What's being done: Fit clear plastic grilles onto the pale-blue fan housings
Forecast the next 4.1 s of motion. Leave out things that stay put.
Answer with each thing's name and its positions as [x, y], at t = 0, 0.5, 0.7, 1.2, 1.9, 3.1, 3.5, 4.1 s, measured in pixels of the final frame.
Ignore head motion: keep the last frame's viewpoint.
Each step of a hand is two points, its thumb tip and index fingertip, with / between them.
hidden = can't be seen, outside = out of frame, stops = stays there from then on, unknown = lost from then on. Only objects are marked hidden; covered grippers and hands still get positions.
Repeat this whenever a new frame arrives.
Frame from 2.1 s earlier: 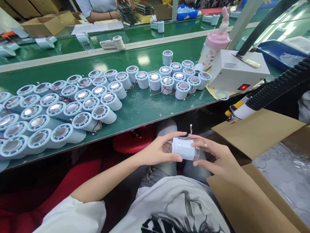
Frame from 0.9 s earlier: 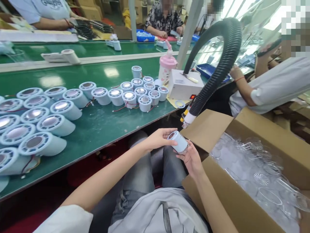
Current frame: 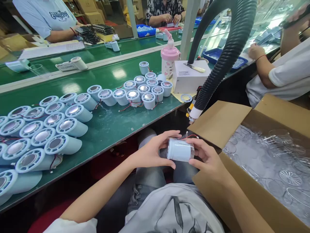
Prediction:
pale-blue fan housing: [179, 150] [176, 162] [176, 164] [175, 167] [175, 165] hidden [110, 74] [110, 74]
clear plastic grille: [190, 152] [189, 163] [189, 166] [188, 168] [185, 166] hidden hidden hidden
pale-blue fan housing: hidden hidden hidden hidden hidden hidden [92, 112] [118, 128]
left hand: [178, 169]/[182, 135] [173, 184]/[183, 149] [173, 187]/[182, 151] [171, 188]/[181, 156] [171, 187]/[176, 150] unknown
right hand: [188, 159]/[186, 143] [188, 163]/[184, 151] [188, 156]/[184, 157] [183, 149]/[184, 180] [182, 179]/[177, 154] unknown

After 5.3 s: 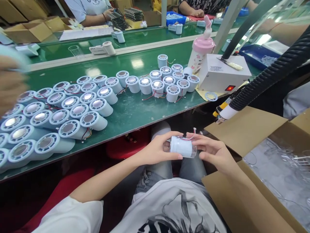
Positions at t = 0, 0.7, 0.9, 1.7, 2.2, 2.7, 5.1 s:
pale-blue fan housing: [182, 147] [184, 153] [183, 154] [184, 155] [183, 153] [187, 156] [166, 55]
clear plastic grille: [193, 150] [197, 156] [197, 157] [197, 158] [196, 155] [198, 159] hidden
left hand: [184, 160]/[184, 137] [181, 172]/[191, 139] [179, 173]/[190, 141] [177, 175]/[190, 143] [182, 169]/[185, 141] [180, 170]/[189, 140] [146, 119]/[145, 123]
right hand: [195, 155]/[190, 147] [195, 164]/[192, 146] [196, 160]/[191, 146] [196, 143]/[189, 160] [195, 148]/[191, 153] [195, 166]/[192, 146] [195, 162]/[184, 146]

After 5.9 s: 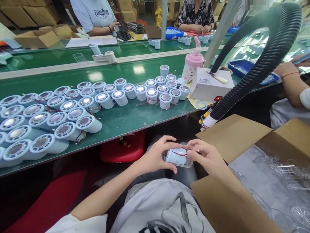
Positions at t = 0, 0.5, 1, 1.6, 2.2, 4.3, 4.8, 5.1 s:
pale-blue fan housing: [176, 156] [181, 163] [183, 171] [184, 172] [188, 172] [147, 70] stops
clear plastic grille: [187, 159] [193, 168] [197, 177] [197, 178] [203, 179] hidden hidden hidden
pale-blue fan housing: hidden hidden hidden hidden hidden hidden [89, 128] [105, 130]
left hand: [180, 174]/[183, 148] [183, 180]/[184, 151] [182, 198]/[188, 159] [179, 198]/[187, 160] [180, 194]/[193, 163] [105, 86]/[97, 92] [96, 134]/[98, 126] [117, 132]/[105, 130]
right hand: [187, 151]/[193, 162] [191, 180]/[187, 164] [195, 184]/[190, 164] [196, 172]/[190, 164] [198, 157]/[190, 182] unknown

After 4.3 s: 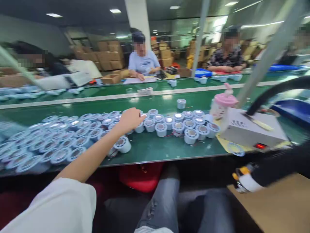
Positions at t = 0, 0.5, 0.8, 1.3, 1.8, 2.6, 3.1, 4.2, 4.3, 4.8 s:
pale-blue fan housing: hidden [119, 150] [130, 156] [189, 203] [204, 206] [210, 211] [235, 190] [216, 221] stops
clear plastic grille: hidden hidden hidden [214, 191] [219, 218] [227, 225] [244, 203] outside outside outside
left hand: [145, 115]/[139, 118] [129, 154]/[133, 146] [145, 157]/[137, 151] [198, 191]/[198, 197] outside/[216, 198] outside/[217, 191] [236, 199]/[237, 181] outside/[228, 209] outside/[228, 208] outside/[228, 211]

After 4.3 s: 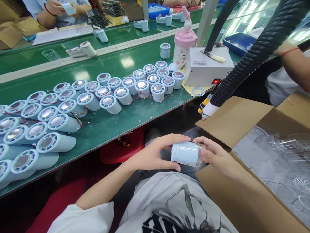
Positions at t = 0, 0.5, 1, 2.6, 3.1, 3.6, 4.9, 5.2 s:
pale-blue fan housing: [185, 154] [185, 155] [184, 152] hidden [133, 52] stops
pale-blue fan housing: [110, 104] [110, 104] [110, 104] [110, 104] [98, 104] [134, 137] [182, 148] [183, 150]
clear plastic grille: hidden hidden hidden hidden hidden [196, 157] [194, 150] [196, 151]
left hand: [181, 174]/[192, 141] [180, 176]/[192, 142] [184, 168]/[188, 140] unknown
right hand: [198, 148]/[192, 145] [197, 139]/[191, 157] [194, 172]/[193, 140] [251, 166]/[246, 161] unknown

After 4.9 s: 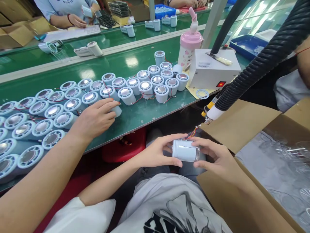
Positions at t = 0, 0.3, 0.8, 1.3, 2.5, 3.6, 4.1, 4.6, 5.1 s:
pale-blue fan housing: [184, 151] [185, 153] [185, 154] [186, 156] [186, 155] [139, 55] stops
pale-blue fan housing: [116, 111] [116, 111] [116, 111] [116, 111] [116, 111] [102, 102] [158, 153] [174, 146] [174, 152]
clear plastic grille: hidden hidden hidden hidden hidden hidden [182, 148] [185, 152] [186, 155]
left hand: [185, 168]/[189, 136] [184, 173]/[192, 138] [183, 174]/[192, 139] [181, 175]/[193, 142] [180, 160]/[186, 140] [122, 106]/[110, 106] [166, 133]/[168, 145] [183, 158]/[182, 141] [176, 169]/[184, 143]
right hand: [193, 162]/[191, 146] [195, 161]/[191, 144] [197, 151]/[192, 144] [197, 140]/[190, 155] [194, 160]/[185, 145] unknown

